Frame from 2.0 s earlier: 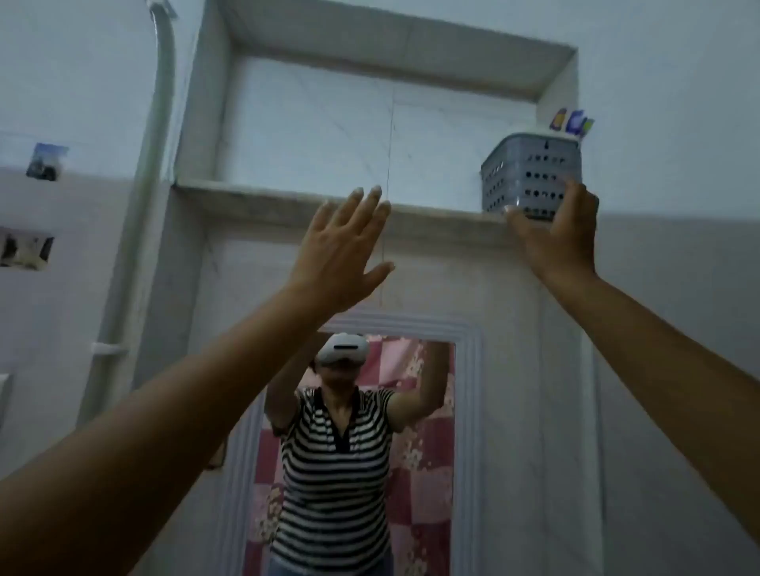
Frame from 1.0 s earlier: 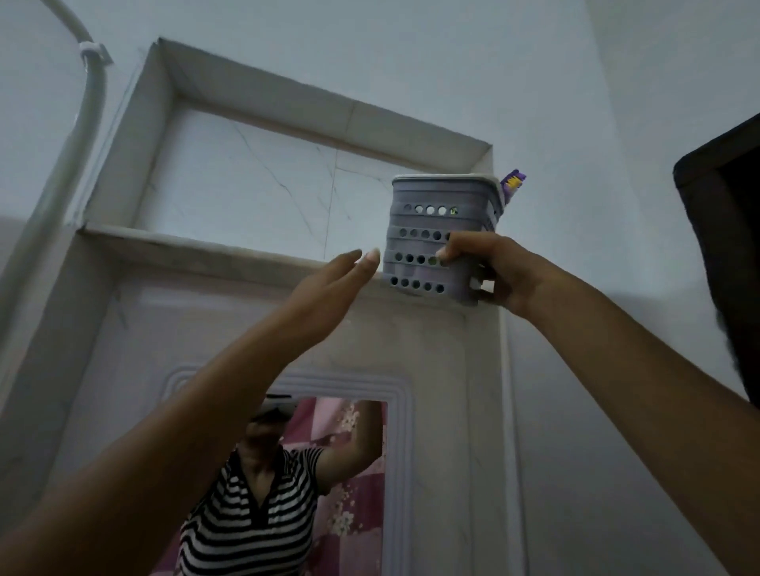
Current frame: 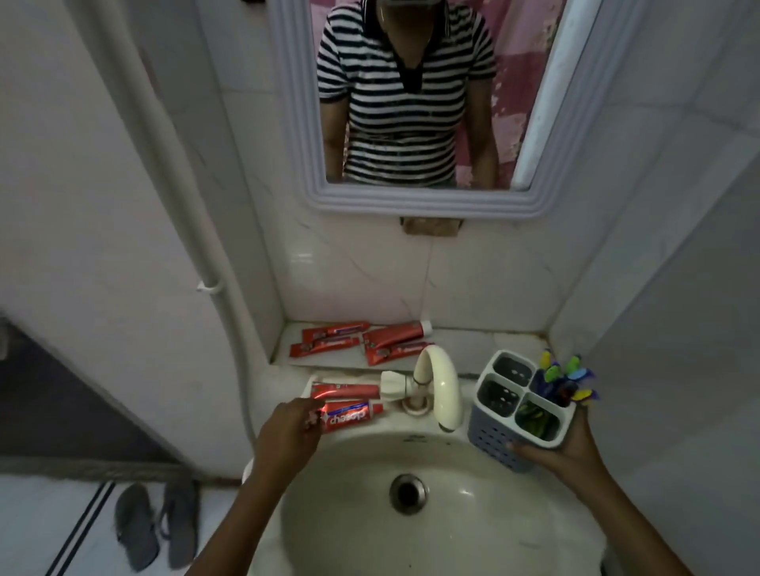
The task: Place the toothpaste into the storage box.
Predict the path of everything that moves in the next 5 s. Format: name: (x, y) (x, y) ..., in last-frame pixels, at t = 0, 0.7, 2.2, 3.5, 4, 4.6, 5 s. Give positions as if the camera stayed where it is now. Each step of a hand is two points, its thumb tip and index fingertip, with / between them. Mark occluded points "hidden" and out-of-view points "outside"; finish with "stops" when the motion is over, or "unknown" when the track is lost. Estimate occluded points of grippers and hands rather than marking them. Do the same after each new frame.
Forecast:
grey perforated storage box: (520, 412) (499, 401) stops
red and blue Closeup toothpaste tube: (347, 414) (344, 320) (483, 354) stops
red toothpaste tube with white cap: (397, 334) (397, 334) (404, 331) (468, 387) stops
slim red toothpaste tube: (346, 390) (346, 390) (346, 390) (346, 390) (352, 392) (439, 287) (493, 343)
left hand: (320, 426)/(324, 408) (346, 344)/(337, 308) (404, 337)/(396, 323) (357, 373)/(366, 360) (341, 397)/(341, 384) (443, 291)/(433, 274) (498, 343)/(494, 325)
right hand: (504, 451)/(541, 387) (502, 447)/(518, 386) (497, 442)/(521, 376) stops

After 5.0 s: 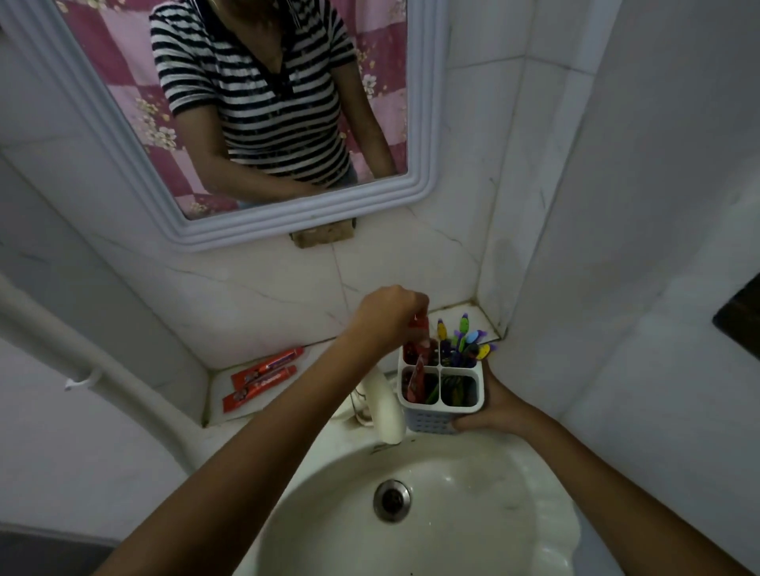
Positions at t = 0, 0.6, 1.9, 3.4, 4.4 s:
small red toothpaste tube: (343, 367) (346, 364) (423, 385) (423, 385) hidden
small red toothpaste tube: (267, 367) (267, 367) (267, 367) (267, 367) (458, 370)
left hand: (424, 333)/(416, 315) (342, 375)/(325, 370) (287, 362)/(276, 359) (310, 334)/(311, 321) (466, 365)/(451, 345)

